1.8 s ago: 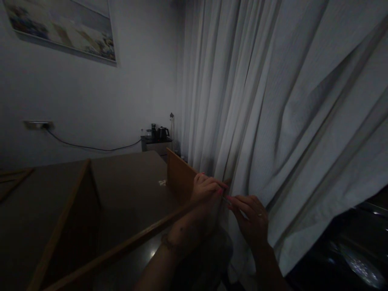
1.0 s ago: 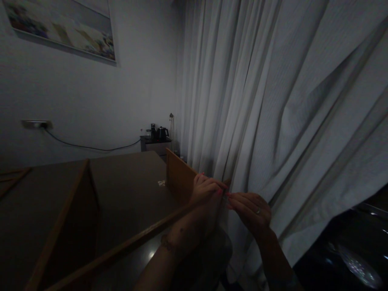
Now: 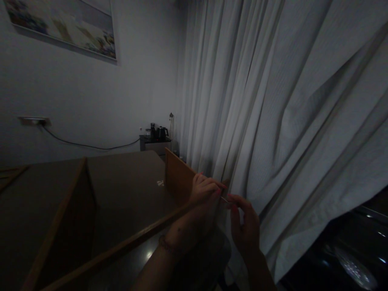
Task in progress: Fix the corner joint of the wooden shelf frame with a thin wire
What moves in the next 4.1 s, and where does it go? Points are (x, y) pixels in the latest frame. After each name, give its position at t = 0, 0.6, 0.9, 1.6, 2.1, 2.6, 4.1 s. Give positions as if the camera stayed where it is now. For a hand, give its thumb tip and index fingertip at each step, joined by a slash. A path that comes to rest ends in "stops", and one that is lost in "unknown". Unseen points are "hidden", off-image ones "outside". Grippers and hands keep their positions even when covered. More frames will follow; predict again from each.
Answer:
left hand: (219, 189)/(221, 197) (219, 189)/(220, 198) (220, 189)/(219, 198) (219, 188)/(220, 198) (222, 190)/(223, 196) (219, 189)/(224, 194) (212, 192)/(209, 187)
right hand: (232, 206)/(227, 200) (229, 208)/(218, 201) (229, 208)/(217, 203) (229, 205)/(231, 211) (229, 200)/(224, 218) (229, 209)/(225, 204) (232, 198)/(231, 193)

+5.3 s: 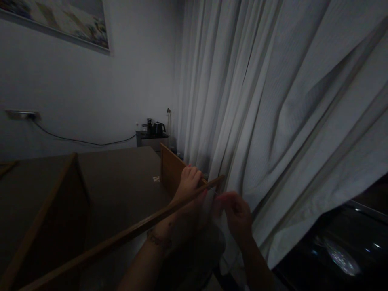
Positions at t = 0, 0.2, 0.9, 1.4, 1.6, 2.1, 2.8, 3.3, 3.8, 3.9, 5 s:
right hand: (222, 195)/(217, 199) (224, 197)/(217, 203) (220, 207)/(217, 202) (220, 201)/(217, 203) (220, 199)/(216, 202) (222, 197)/(220, 203) (228, 192)/(220, 195) (225, 194)/(224, 200) (224, 199)/(221, 202) (224, 198)/(222, 201) (225, 190)/(221, 213)

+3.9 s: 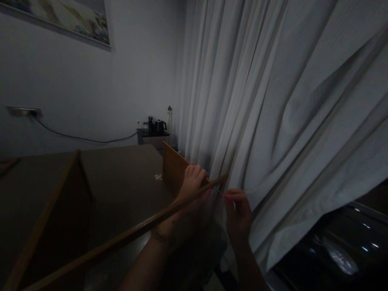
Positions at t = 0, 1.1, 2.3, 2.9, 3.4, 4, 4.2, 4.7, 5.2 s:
right hand: (228, 197)/(226, 201) (230, 190)/(226, 212) (230, 193)/(224, 193) (229, 199)/(214, 194) (228, 202)/(218, 203) (229, 199)/(218, 200) (229, 198)/(217, 197) (230, 195)/(223, 200) (235, 196)/(223, 201)

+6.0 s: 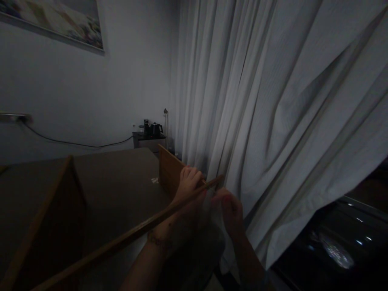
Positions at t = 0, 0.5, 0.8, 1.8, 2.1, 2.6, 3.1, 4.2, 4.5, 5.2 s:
right hand: (226, 195)/(212, 201) (222, 195)/(219, 196) (222, 195)/(222, 203) (226, 198)/(212, 197) (222, 201)/(211, 195) (221, 202)/(214, 202) (225, 195)/(214, 199) (228, 190)/(220, 194) (228, 190)/(224, 190) (223, 195)/(217, 200)

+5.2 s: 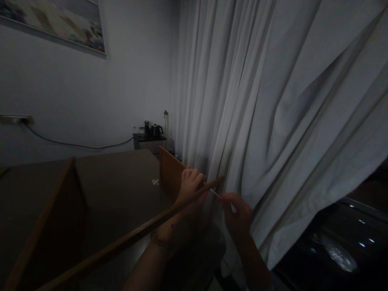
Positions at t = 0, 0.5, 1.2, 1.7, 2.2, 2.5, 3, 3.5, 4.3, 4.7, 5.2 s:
right hand: (223, 196)/(218, 202) (225, 195)/(218, 206) (222, 195)/(218, 206) (222, 192)/(217, 203) (223, 199)/(214, 198) (221, 203)/(215, 199) (222, 206)/(214, 205) (224, 205)/(214, 204) (219, 199)/(217, 202) (226, 196)/(221, 207) (229, 194)/(219, 207)

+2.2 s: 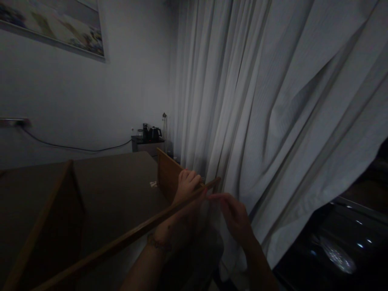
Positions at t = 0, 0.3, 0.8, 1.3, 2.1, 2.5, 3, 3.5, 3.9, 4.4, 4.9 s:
left hand: (204, 188)/(202, 186) (205, 188)/(201, 187) (204, 189)/(201, 187) (206, 190)/(201, 186) (205, 190)/(201, 188) (203, 190)/(201, 187) (210, 193)/(201, 187) (208, 191)/(200, 187) (209, 189)/(201, 187) (204, 190)/(201, 187) (205, 190)/(201, 186)
right hand: (219, 199)/(210, 199) (217, 204)/(211, 200) (218, 207)/(211, 205) (220, 205)/(211, 205) (216, 199)/(213, 202) (222, 197)/(217, 208) (225, 194)/(215, 208) (223, 195)/(215, 203) (219, 201)/(215, 199) (219, 196)/(214, 209) (218, 193)/(213, 211)

